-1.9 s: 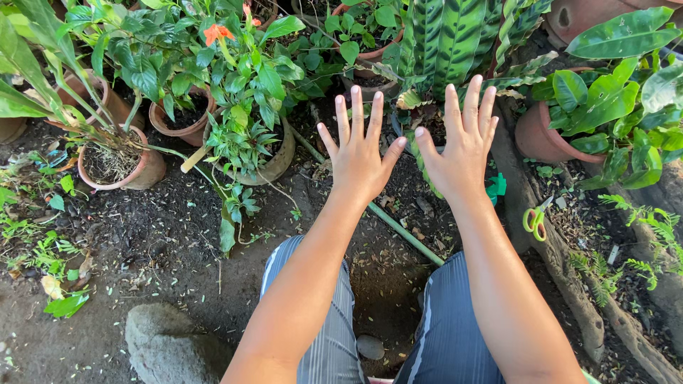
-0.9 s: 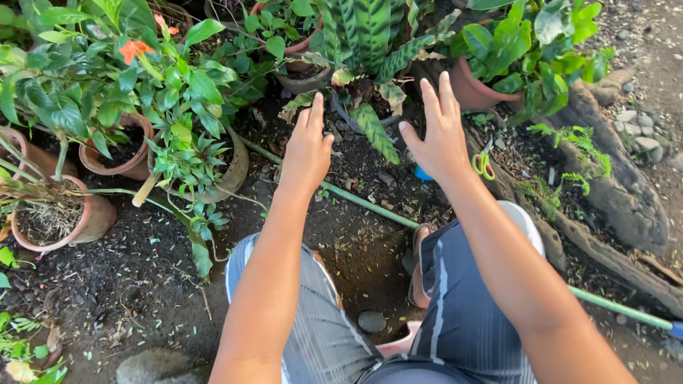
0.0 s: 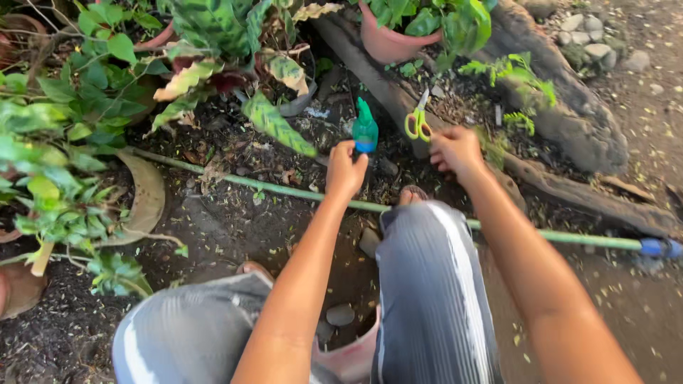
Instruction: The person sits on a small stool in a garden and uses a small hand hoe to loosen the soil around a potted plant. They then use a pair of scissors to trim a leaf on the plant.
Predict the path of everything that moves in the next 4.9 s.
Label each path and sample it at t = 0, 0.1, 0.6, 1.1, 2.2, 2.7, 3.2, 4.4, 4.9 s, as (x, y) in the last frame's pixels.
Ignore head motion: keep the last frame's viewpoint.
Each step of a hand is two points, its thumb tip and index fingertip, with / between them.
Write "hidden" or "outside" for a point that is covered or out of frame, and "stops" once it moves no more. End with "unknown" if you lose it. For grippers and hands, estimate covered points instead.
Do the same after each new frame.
green spray bottle: (365, 128) (365, 128) (374, 132) (421, 131) (403, 162) stops
scissors with yellow-green handles: (418, 118) (418, 118) (435, 119) (441, 123) (413, 140) stops
left hand: (365, 157)/(353, 145) (372, 169)/(350, 151) (383, 151)/(368, 132) (425, 157)/(415, 134) (342, 189)/(338, 178) (268, 211)/(231, 181) (237, 238)/(183, 210) (330, 253)/(303, 236) (195, 214)/(172, 204)
right hand: (435, 139)/(435, 140) (429, 153)/(429, 165) (442, 154)/(436, 152) (453, 154)/(441, 156) (389, 173)/(384, 177) (273, 169)/(266, 172) (235, 194)/(230, 194) (371, 266)/(375, 249) (271, 252)/(271, 219)

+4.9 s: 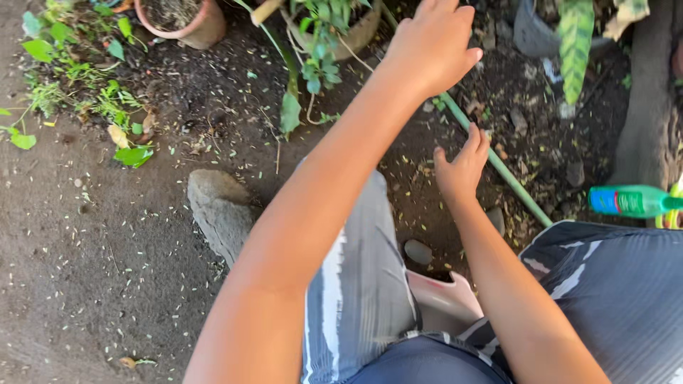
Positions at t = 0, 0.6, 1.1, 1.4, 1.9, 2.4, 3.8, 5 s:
small hand hoe with wooden handle: (267, 10) (267, 10) (295, 16) outside (605, 145) (640, 62) (480, 134) (503, 152)
striped-leaf calathea in a grey pot: (566, 23) (566, 23) (566, 23) (566, 23) (566, 23) (567, 10) (428, 107) (431, 148)
left hand: (473, 55)/(463, 24) (323, 30)/(304, 14) (292, 26)/(272, 45) (356, 60)/(336, 63) (497, 138)/(467, 145) (478, 41)/(470, 54) (366, 117)/(354, 120) (442, 173)/(440, 146)
right hand: (438, 150)/(473, 123) (412, 72)/(414, 58) (423, 96)/(423, 88) (434, 91)/(420, 92) (539, 152)/(535, 155) (553, 80)/(563, 84) (431, 138)/(433, 142) (459, 178)/(465, 175)

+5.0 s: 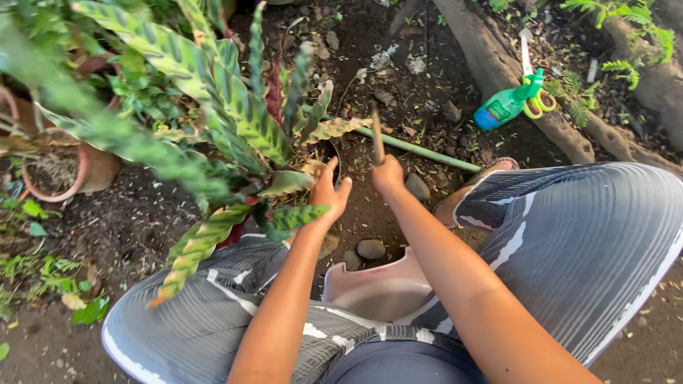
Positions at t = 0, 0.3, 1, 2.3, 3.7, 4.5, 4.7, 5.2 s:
small hand hoe with wooden handle: (378, 137) (467, 130) (402, 129) (312, 96) (349, 23) outside (337, 70) (313, 105)
striped-leaf calathea in a grey pot: (286, 187) (292, 171) (310, 165) stops
left hand: (347, 179)/(334, 158) (338, 146)/(321, 117) (310, 139)/(280, 123) (345, 114)/(332, 116) (349, 123)/(340, 120) (349, 112)/(328, 109) (343, 113)/(318, 104) (334, 123)/(302, 119)
right hand: (375, 169)/(380, 163) (446, 156)/(460, 150) (393, 152)/(401, 146) (330, 117)/(326, 110) (386, 21)/(363, 16) (365, 18)/(364, 13) (360, 101)/(352, 80) (335, 140)/(331, 113)

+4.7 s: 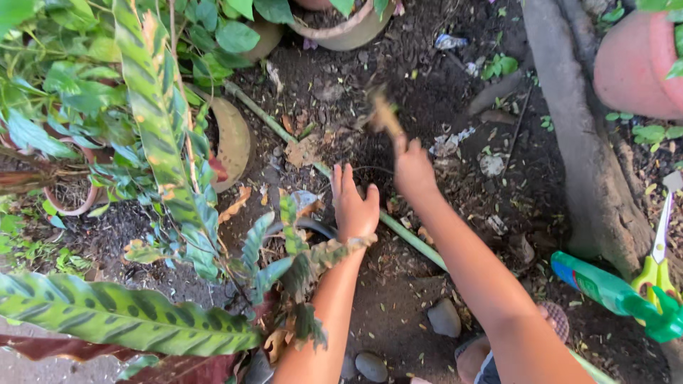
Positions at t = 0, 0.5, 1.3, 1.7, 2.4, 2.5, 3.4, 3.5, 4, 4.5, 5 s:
small hand hoe with wooden handle: (388, 119) (348, 154) (307, 162) (307, 156) (356, 156) (320, 181) (333, 195) (358, 175) (296, 138) (351, 82) (542, 75)
striped-leaf calathea in a grey pot: (286, 283) (286, 283) (286, 283) (286, 283) (286, 283) (286, 283) (286, 283) (286, 283) (287, 249) (298, 211) (413, 165)
left hand: (370, 187)/(345, 166) (356, 195)/(321, 180) (349, 192)/(320, 180) (342, 197)/(315, 185) (340, 198)/(315, 187) (339, 198)/(314, 187) (365, 245)/(352, 225) (356, 258)/(354, 247) (291, 270)/(293, 267) (271, 219)/(273, 215) (363, 166)/(356, 161)
right hand: (406, 165)/(404, 136) (362, 201)/(367, 168) (344, 181)/(320, 159) (346, 180)/(330, 159) (354, 184)/(358, 167) (341, 195)/(335, 180) (356, 227)/(355, 208) (360, 222)/(365, 201) (321, 175)/(324, 173) (363, 161)/(366, 157) (500, 149)/(506, 141)

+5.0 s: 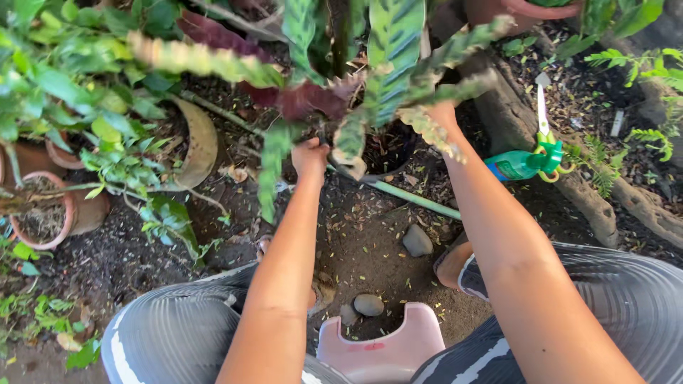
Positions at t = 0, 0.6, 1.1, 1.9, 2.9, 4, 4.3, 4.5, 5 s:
small hand hoe with wooden handle: (426, 48) (452, 145) (395, 180) (354, 214) (360, 214) (432, 149) (432, 145) (418, 144) (399, 163)
left hand: (323, 147)/(317, 146) (342, 179)/(333, 181) (349, 173)/(347, 170) (352, 183)/(352, 184) (351, 178)/(351, 180) (370, 172)/(353, 150) stops
right hand: (417, 104)/(419, 100) (456, 156)/(463, 146) (413, 199)/(410, 181) (373, 141)/(371, 133) (388, 165)/(385, 160) (446, 175)/(446, 168) (449, 166)/(448, 158) (435, 169)/(439, 164) (418, 162)/(413, 156)

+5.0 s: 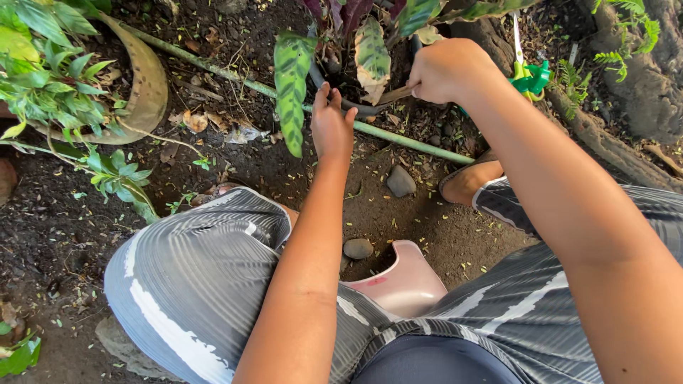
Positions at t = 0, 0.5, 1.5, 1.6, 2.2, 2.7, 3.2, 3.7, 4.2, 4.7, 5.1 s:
small hand hoe with wooden handle: (396, 95) (401, 100) (405, 94) (417, 90) (398, 107) (381, 102) (393, 97) (396, 95) (411, 98) (436, 92) (445, 85)
left hand: (351, 110)/(333, 91) (353, 109)/(335, 89) (353, 107)/(335, 87) (352, 109)/(335, 89) (357, 110)/(338, 90) (356, 110)/(339, 89) (354, 110)/(338, 90) (355, 112)/(338, 92) (356, 113)/(343, 95) (359, 83)/(346, 70) (356, 77)/(347, 78)
right hand: (419, 91)/(410, 87) (424, 112)/(419, 106) (434, 111)/(431, 108) (449, 97)/(445, 90) (412, 125)/(410, 109) (397, 116)/(395, 109) (415, 109)/(410, 100) (416, 100)/(406, 91) (446, 113)/(433, 101) (472, 117)/(457, 109) (482, 114)/(474, 111)

